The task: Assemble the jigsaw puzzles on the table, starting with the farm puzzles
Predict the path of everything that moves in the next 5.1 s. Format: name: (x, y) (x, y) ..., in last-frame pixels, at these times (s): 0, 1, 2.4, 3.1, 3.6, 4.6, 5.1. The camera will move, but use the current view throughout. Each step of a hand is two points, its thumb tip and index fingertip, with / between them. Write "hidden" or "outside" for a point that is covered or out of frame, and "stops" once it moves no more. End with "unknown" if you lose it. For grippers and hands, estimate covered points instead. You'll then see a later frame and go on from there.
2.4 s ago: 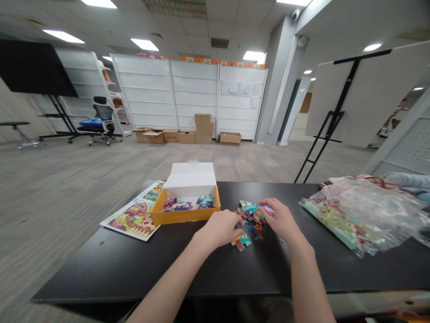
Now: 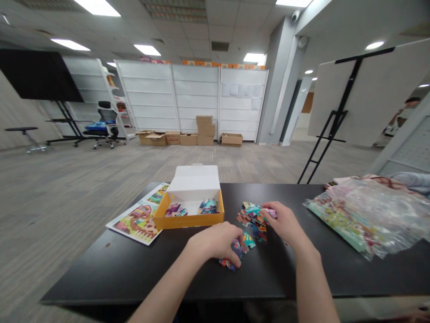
stack of puzzle pieces with turquoise top: (208, 207) (210, 206) (209, 210) (210, 209) (194, 186) (198, 249) (192, 251)
left hand: (238, 270)/(243, 250) (209, 212)/(209, 202) (209, 218)/(210, 208) (209, 218)/(211, 207) (203, 196)/(199, 183) (193, 263)/(205, 235) (179, 198)/(178, 193)
right hand: (263, 210)/(261, 210) (262, 211)/(258, 211) (258, 211)/(255, 211) (257, 212)/(254, 212) (259, 210)/(257, 211) (257, 210)/(254, 210) (254, 209)/(253, 211)

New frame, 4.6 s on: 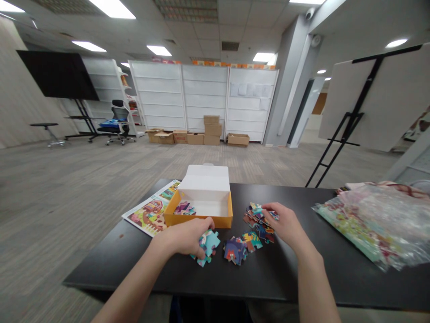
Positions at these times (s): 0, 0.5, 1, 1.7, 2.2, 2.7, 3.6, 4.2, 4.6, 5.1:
yellow puzzle box with white lid: (202, 203) (202, 203) (204, 202) (200, 183) (206, 182) (215, 182) (198, 185) (170, 195) stops
stack of puzzle pieces with purple top: (185, 209) (185, 209) (185, 209) (185, 209) (204, 213) (215, 212) (250, 190) (228, 213) (226, 217) (225, 217)
left hand: (200, 258)/(212, 233) (189, 195)/(187, 190) (186, 188)/(184, 195) (174, 174)/(176, 180) unknown
right hand: (264, 211)/(262, 211) (261, 210)/(260, 212) (229, 211)/(232, 212) (241, 193)/(245, 186) (215, 199)/(223, 199) (216, 219)/(220, 208) (250, 193)/(257, 186) (229, 217)/(230, 206) (227, 220)/(230, 206) (226, 217)/(226, 209)

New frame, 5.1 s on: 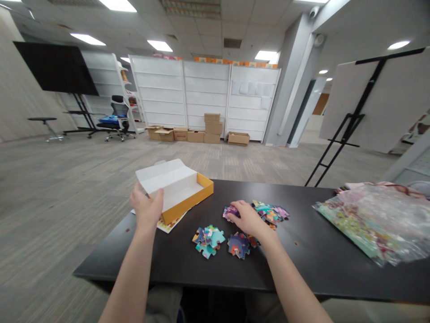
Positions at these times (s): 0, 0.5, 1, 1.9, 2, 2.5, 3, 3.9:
stack of puzzle pieces with dark blue top: (239, 245) (239, 245) (239, 245) (236, 239) (235, 236) (230, 225) (229, 225) (229, 235)
stack of puzzle pieces with turquoise top: (208, 240) (208, 240) (208, 240) (208, 240) (208, 240) (208, 240) (208, 240) (217, 240)
bunch of multicolored puzzle pieces: (270, 213) (270, 213) (270, 213) (264, 212) (264, 211) (252, 212) (255, 214) (250, 213)
right hand: (229, 214)/(229, 206) (246, 202)/(245, 197) (283, 206)/(282, 205) (264, 214)/(266, 208) (263, 214)/(266, 208) (252, 215)/(253, 207) (263, 214)/(262, 213) (245, 235)/(244, 211)

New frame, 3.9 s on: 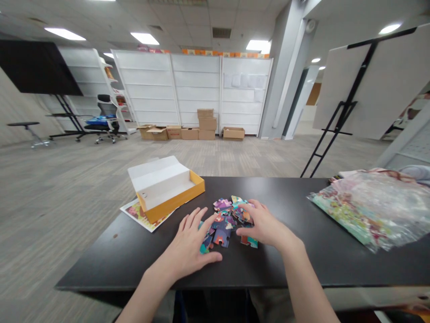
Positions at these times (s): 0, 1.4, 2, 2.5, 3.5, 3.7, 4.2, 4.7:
stack of puzzle pieces with dark blue top: (222, 233) (247, 216) hidden hidden hidden hidden hidden hidden
stack of puzzle pieces with turquoise top: (206, 241) (236, 212) stops
bunch of multicolored puzzle pieces: (242, 210) (260, 204) (264, 206) (265, 205) stops
yellow-green puzzle piece: hidden hidden hidden hidden hidden hidden (258, 192) (232, 216)
teal, orange and brown puzzle piece: (250, 240) (250, 240) (260, 233) (262, 232) (263, 227) (263, 227) (263, 227) hidden
left hand: (218, 254)/(218, 217) (252, 227)/(243, 205) (237, 238)/(240, 221) (229, 230)/(240, 225) (230, 225)/(235, 220) (224, 224)/(229, 220) (228, 218)/(231, 215) (235, 216)/(230, 208)
right hand: (239, 232)/(238, 207) (257, 213)/(254, 201) (265, 241)/(261, 215) (267, 246)/(258, 223) (246, 202)/(253, 198) (249, 201)/(257, 192) (261, 188)/(262, 185) (241, 218)/(237, 218)

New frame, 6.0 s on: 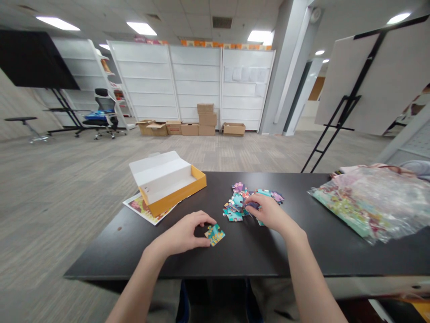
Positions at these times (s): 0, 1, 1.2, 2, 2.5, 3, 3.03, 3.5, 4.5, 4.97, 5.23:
yellow-green puzzle piece: (215, 235) (241, 245) (241, 245) (241, 245) (241, 245) (241, 245) (241, 245) (242, 244) (279, 241) stops
teal, orange and brown puzzle piece: hidden (263, 216) (263, 214) (262, 213) (230, 237) (225, 243) (225, 243) (227, 244) hidden hidden (226, 240)
left hand: (212, 240)/(215, 227) (236, 220)/(242, 212) (237, 217)/(242, 210) (238, 211)/(240, 206) (232, 233)/(232, 224) (225, 236)/(226, 234) (225, 236)/(226, 233) (226, 240)/(230, 236) (256, 255)/(251, 235) (267, 251)/(261, 239) (278, 251)/(270, 239)
right hand: (249, 207)/(244, 207) (265, 226)/(256, 208) (265, 224)/(256, 208) (261, 223)/(261, 210) (237, 244)/(234, 227) (246, 255)/(242, 238) (246, 255)/(242, 238) (247, 254)/(242, 238) (270, 231)/(263, 224) (280, 218)/(281, 213) (284, 218)/(279, 213)

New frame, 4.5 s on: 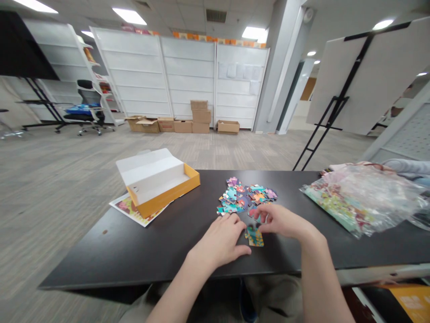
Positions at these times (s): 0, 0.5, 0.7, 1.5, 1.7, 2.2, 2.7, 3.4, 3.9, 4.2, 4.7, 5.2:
blue and orange puzzle piece: hidden (279, 213) (279, 211) (294, 208) (296, 209) (302, 211) (302, 211) (302, 211) (302, 211) (302, 211) (302, 211) hidden
pink-purple puzzle piece: (271, 194) (271, 194) (271, 194) (271, 194) (271, 194) (271, 193) (289, 190) (290, 198) (291, 199) (291, 199) hidden hidden
light turquoise puzzle piece: hidden hidden hidden (234, 193) (234, 192) (234, 194) (215, 196) (198, 205) stops
teal patterned puzzle piece: hidden hidden hidden hidden hidden hidden hidden (226, 207) (226, 207) (227, 206) (224, 206) (208, 206)
teal and white puzzle piece: hidden hidden hidden hidden hidden hidden (257, 189) (257, 189) (256, 188) (255, 189) (266, 186) (285, 196)
left hand: (250, 254)/(246, 233) (261, 249)/(255, 237) (271, 249)/(264, 237) (235, 198)/(227, 193) (235, 199)/(229, 195) (232, 200)/(229, 197) (213, 196)/(211, 195) (197, 206)/(194, 203) (226, 212)/(222, 204) (229, 213)/(224, 205) (223, 213)/(221, 202) (206, 210)/(205, 205)
right hand: (264, 229)/(257, 222) (273, 216)/(274, 211) (277, 215)/(273, 210) (300, 208)/(295, 205) (291, 201)/(289, 198) (268, 195)/(271, 192) (288, 193)/(288, 191) (286, 196)/(286, 195) (254, 198)/(252, 188) (256, 197)/(253, 195) (269, 192)/(268, 191) (287, 200)/(285, 198)

